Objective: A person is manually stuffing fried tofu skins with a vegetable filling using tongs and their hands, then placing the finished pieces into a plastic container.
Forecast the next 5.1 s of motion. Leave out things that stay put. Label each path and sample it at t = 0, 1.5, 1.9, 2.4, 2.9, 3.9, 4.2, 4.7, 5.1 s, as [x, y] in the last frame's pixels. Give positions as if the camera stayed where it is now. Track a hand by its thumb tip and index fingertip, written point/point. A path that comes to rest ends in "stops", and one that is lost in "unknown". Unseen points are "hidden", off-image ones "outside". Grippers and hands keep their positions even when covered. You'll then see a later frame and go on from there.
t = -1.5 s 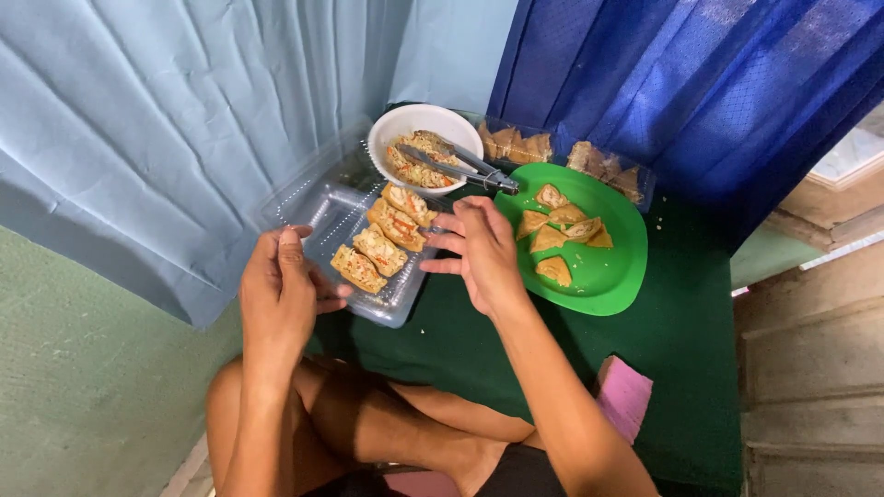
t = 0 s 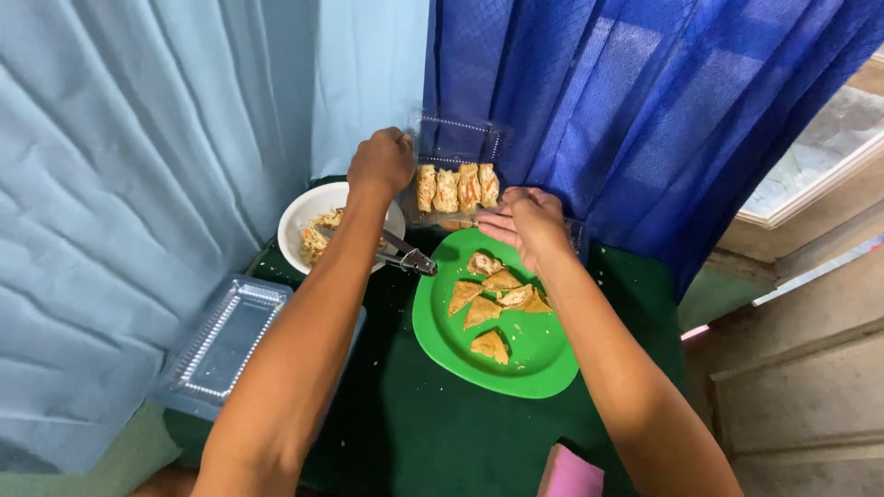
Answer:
green plastic plate of fried tofu: [500, 311] [500, 311] [505, 312] [502, 311] [532, 319] [528, 327] stops
empty clear plastic clamshell container: [249, 353] [249, 353] [249, 353] [249, 353] [249, 353] [249, 353] [249, 353] [249, 353] [275, 356]
left hand: [400, 138]/[403, 146] [408, 163]/[396, 175] [395, 161]/[380, 174] [402, 181]/[387, 185] [410, 188]/[398, 192] [427, 225]/[457, 174] [358, 297]/[346, 230] [198, 384]/[245, 349] [259, 381]/[253, 357]
right hand: [511, 193]/[508, 192] [509, 218]/[514, 207] [571, 275]/[583, 278] [568, 295]/[583, 282] [593, 299]/[608, 283] [490, 236]/[511, 268] [358, 262]/[339, 224] [272, 315]/[253, 267] [348, 334]/[361, 321]

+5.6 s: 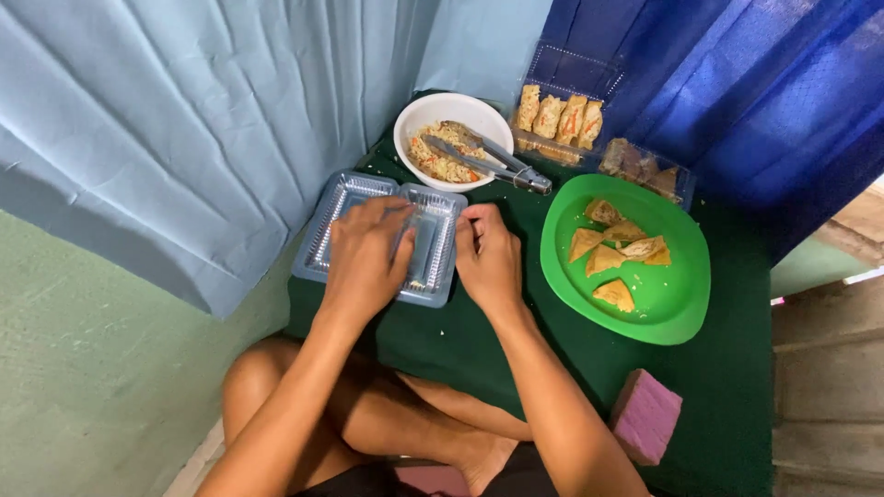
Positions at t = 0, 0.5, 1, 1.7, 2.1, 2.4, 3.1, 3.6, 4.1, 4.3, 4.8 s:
left hand: [412, 236]/[415, 218] [419, 237]/[432, 234] [422, 242]/[444, 246] [405, 265]/[433, 265] [363, 185]/[372, 185] [364, 202]/[373, 155] [405, 229]/[416, 188] [451, 300]/[419, 265] [455, 303]/[426, 271] [456, 303]/[430, 292] [460, 304]/[433, 283]
right hand: [465, 224]/[463, 222] [467, 226]/[464, 222] [465, 227]/[462, 222] [465, 228]/[463, 224] [467, 229]/[463, 225] [481, 213]/[470, 217] [502, 240]/[488, 196] [510, 213]/[507, 191] [487, 270]/[465, 243] [515, 240]/[506, 210] [514, 295]/[500, 256]

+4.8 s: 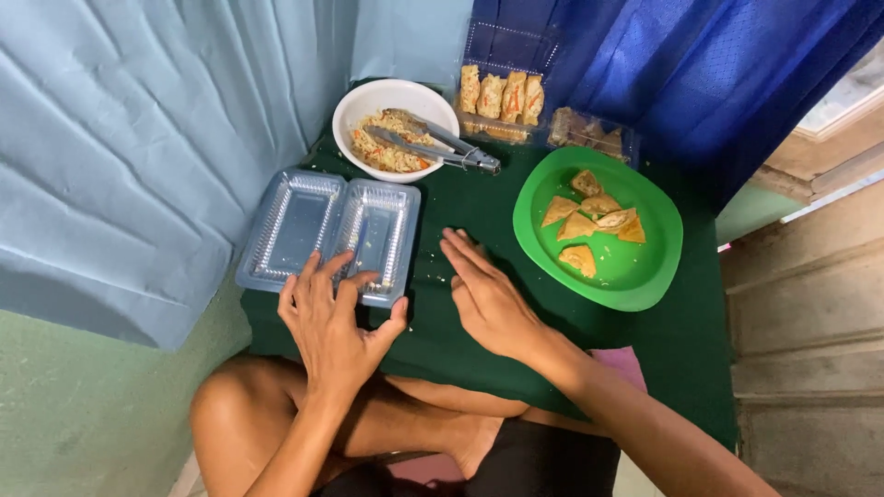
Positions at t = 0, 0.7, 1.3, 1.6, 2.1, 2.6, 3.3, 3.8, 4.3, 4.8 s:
left hand: [405, 297]/[374, 279] [499, 300]/[481, 248] [467, 355]/[476, 319] [373, 312]/[376, 276] [357, 307]/[354, 273] [380, 331]/[299, 283] [380, 335]/[302, 283] [385, 335]/[306, 284] stops
right hand: [460, 280]/[441, 242] [553, 289]/[541, 255] [513, 327]/[502, 309] [451, 346]/[433, 321] [441, 368]/[414, 333] [436, 319]/[416, 272] [429, 368]/[397, 312] [443, 258]/[459, 207] [438, 215]/[446, 183] [470, 241]/[479, 198]

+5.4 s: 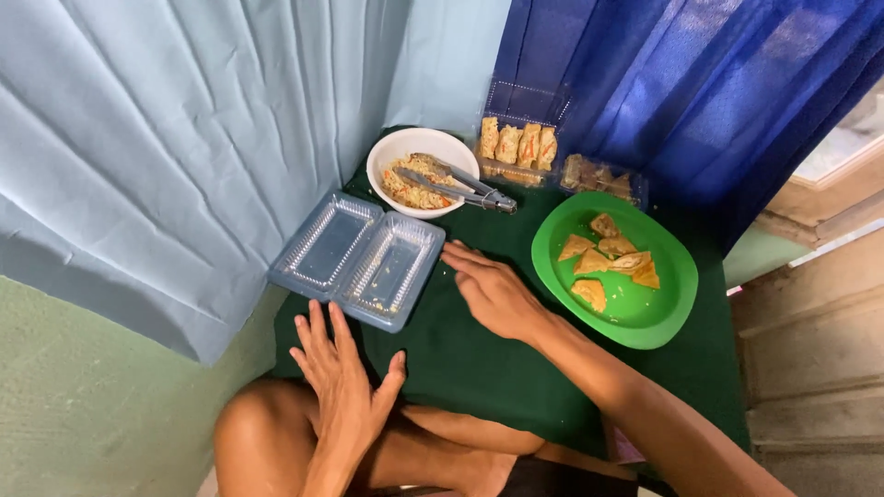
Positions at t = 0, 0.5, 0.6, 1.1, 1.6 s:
left hand: [402, 358]/[333, 308] [407, 378]/[349, 323] [461, 393]/[459, 343] [505, 314]/[499, 276] [528, 317]/[528, 279]
right hand: [466, 278]/[444, 260] [512, 312]/[493, 282] [527, 329]/[512, 308] [554, 322]/[535, 315] [550, 321]/[541, 314]

